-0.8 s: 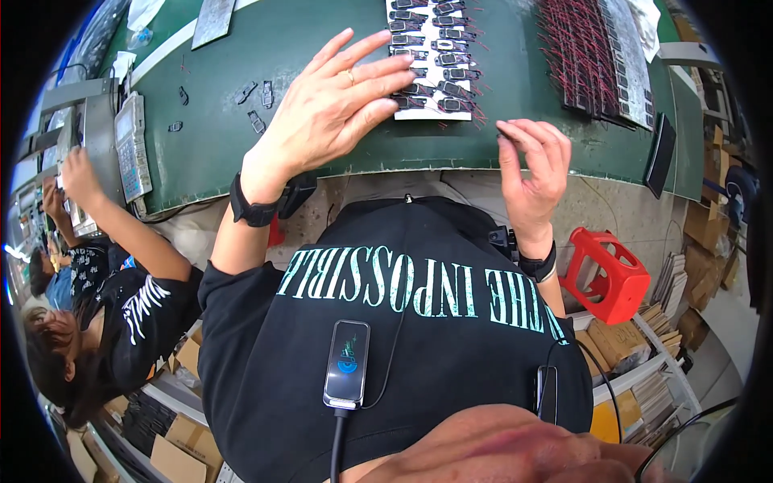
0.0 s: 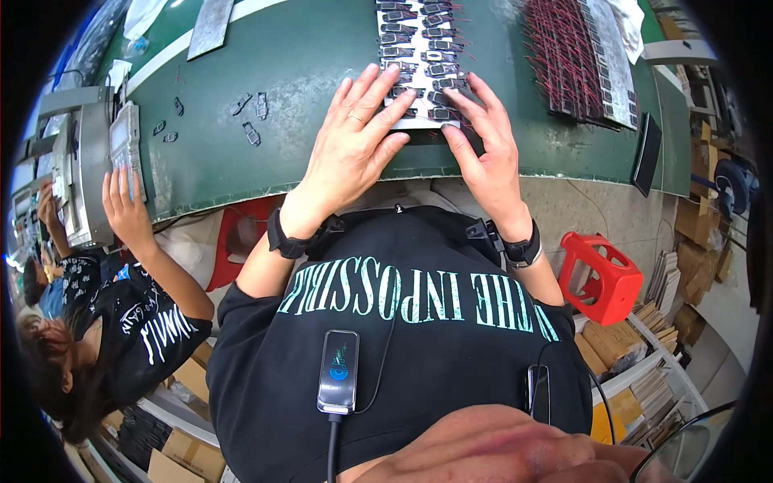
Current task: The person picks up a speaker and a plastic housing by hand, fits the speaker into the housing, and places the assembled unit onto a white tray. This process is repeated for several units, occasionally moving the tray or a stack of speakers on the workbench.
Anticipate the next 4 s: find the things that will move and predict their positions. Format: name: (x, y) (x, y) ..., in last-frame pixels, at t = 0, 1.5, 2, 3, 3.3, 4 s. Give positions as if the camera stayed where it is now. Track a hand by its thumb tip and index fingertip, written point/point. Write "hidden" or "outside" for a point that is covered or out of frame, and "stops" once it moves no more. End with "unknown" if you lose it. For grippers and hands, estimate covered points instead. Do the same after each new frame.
left hand: (404, 138)/(411, 91) outside (401, 134)/(419, 96) (464, 147)/(464, 92) (463, 109)/(453, 58) (460, 57)/(446, 13)
right hand: (452, 127)/(452, 93) (458, 121)/(468, 86) (457, 133)/(451, 113) (487, 131)/(484, 112) (548, 143)/(551, 125) (643, 131)/(648, 113)

